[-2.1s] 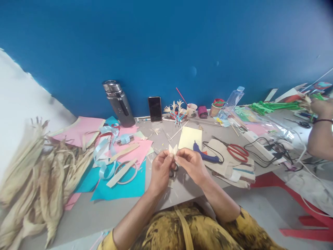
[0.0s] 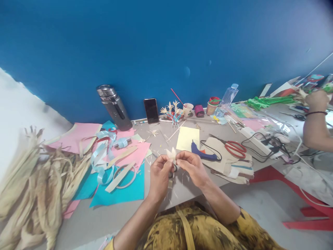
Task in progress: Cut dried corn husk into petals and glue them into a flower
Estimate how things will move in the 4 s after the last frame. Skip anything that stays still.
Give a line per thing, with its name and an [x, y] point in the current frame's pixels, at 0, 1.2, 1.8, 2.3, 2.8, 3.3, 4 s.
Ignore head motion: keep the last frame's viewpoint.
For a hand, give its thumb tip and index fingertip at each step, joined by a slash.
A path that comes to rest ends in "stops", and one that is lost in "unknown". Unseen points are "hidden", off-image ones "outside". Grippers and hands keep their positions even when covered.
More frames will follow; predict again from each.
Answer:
small corn husk petal flower: [171, 155] [164, 156] [166, 152] stops
left hand: [173, 160]/[171, 165] [166, 160]/[164, 167] [161, 147]/[164, 150] [186, 172]/[187, 175] [169, 186]/[173, 195] [160, 186]/[156, 196] [140, 167]/[143, 172]
right hand: [176, 162]/[176, 162] [173, 165]/[173, 168] [206, 168]/[202, 170] [185, 170]/[189, 176] [173, 183]/[180, 189] [198, 183]/[192, 182] [225, 162]/[219, 173]

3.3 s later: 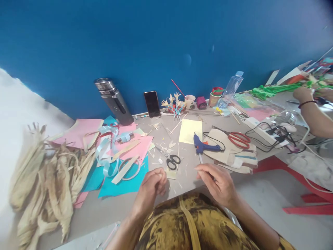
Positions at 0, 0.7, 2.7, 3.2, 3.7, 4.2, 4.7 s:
left hand: [164, 177]/[161, 186] [143, 160]/[147, 164] [99, 151]/[106, 146] [154, 143]/[158, 145] [162, 148]/[164, 150] [162, 144]/[166, 146] [169, 143]/[169, 145]
right hand: [202, 173]/[196, 172] [230, 153]/[223, 163] [217, 165]/[213, 167] [212, 165]/[210, 167] stops

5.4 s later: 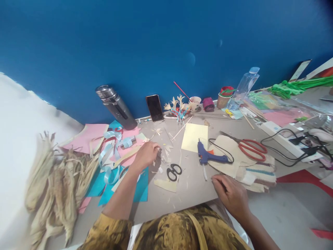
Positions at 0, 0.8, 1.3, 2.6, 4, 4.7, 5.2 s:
small corn husk petal flower: [168, 148] [168, 148] [168, 148] [157, 132] [169, 147] stops
black-handled scissors: [172, 170] [172, 170] [172, 170] [172, 170] [172, 170] [170, 167] [187, 160]
left hand: [158, 148]/[162, 151] [160, 152]/[160, 155] [159, 150]/[158, 152] [158, 132]/[157, 131] [128, 156]/[127, 155] [141, 164]/[140, 165] [158, 163]/[162, 165]
right hand: [215, 179]/[213, 180] [215, 181]/[213, 182] [192, 179]/[191, 182] [188, 151]/[187, 154] [181, 132]/[178, 134] [174, 173]/[177, 171] [189, 169]/[188, 164]

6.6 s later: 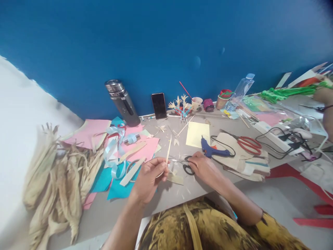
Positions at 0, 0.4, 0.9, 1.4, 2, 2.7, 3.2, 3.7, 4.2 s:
black-handled scissors: [185, 163] [187, 172] stops
thin corn husk strip: [169, 151] [179, 163] [175, 163] [181, 163] [177, 172] [187, 161] [181, 166] [183, 166] [185, 157]
left hand: [168, 163]/[168, 165] [179, 171]/[179, 175] [175, 168]/[175, 174] [167, 165]/[168, 174] [174, 168]/[175, 174] [170, 177]/[171, 182] [173, 172]/[177, 178] [177, 178]/[179, 181] [165, 178]/[167, 183]
right hand: [189, 163]/[188, 167] [178, 152]/[181, 157] [181, 155]/[183, 161] [184, 146]/[187, 153] [172, 158]/[178, 164] [190, 142]/[194, 149] [181, 147]/[185, 154] [181, 151]/[186, 157] [191, 140]/[191, 147]

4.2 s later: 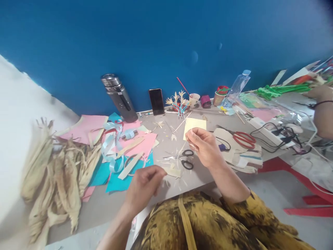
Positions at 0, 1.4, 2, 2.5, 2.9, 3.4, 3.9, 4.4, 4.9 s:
thin corn husk strip: [182, 149] [186, 161] [182, 153] [183, 157] [182, 158] [177, 158] [180, 167] [165, 159] [168, 170]
left hand: [162, 170]/[164, 174] [182, 175]/[182, 180] [184, 163]/[185, 168] [187, 173]/[175, 173] [181, 170]/[183, 169] [181, 166]/[181, 170] [183, 172]/[184, 179] [168, 164]/[169, 164] [175, 170]/[174, 173]
right hand: [187, 133]/[188, 140] [185, 148]/[194, 155] [181, 156]/[174, 155] [178, 164]/[185, 162] [180, 157]/[185, 161] [189, 152]/[173, 150] [180, 155]/[189, 159] [187, 150]/[187, 157] [185, 171]/[179, 178]

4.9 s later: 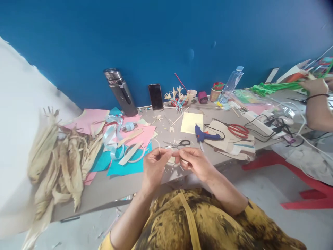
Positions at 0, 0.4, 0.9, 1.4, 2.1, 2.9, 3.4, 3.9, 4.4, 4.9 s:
thin corn husk strip: [165, 152] [174, 156] [157, 146] [166, 147] [176, 137] [178, 139] [167, 140] [168, 142] [161, 150] [163, 159]
left hand: [172, 152]/[171, 156] [180, 154]/[182, 155] [163, 143]/[164, 151] [168, 142]/[170, 151] [128, 141]/[128, 158] unknown
right hand: [180, 152]/[175, 160] [184, 141]/[173, 147] [188, 137]/[184, 143] [171, 151]/[169, 153] [174, 140]/[173, 142] [179, 135]/[177, 137] [170, 145]/[169, 150] [177, 147]/[175, 150] stops

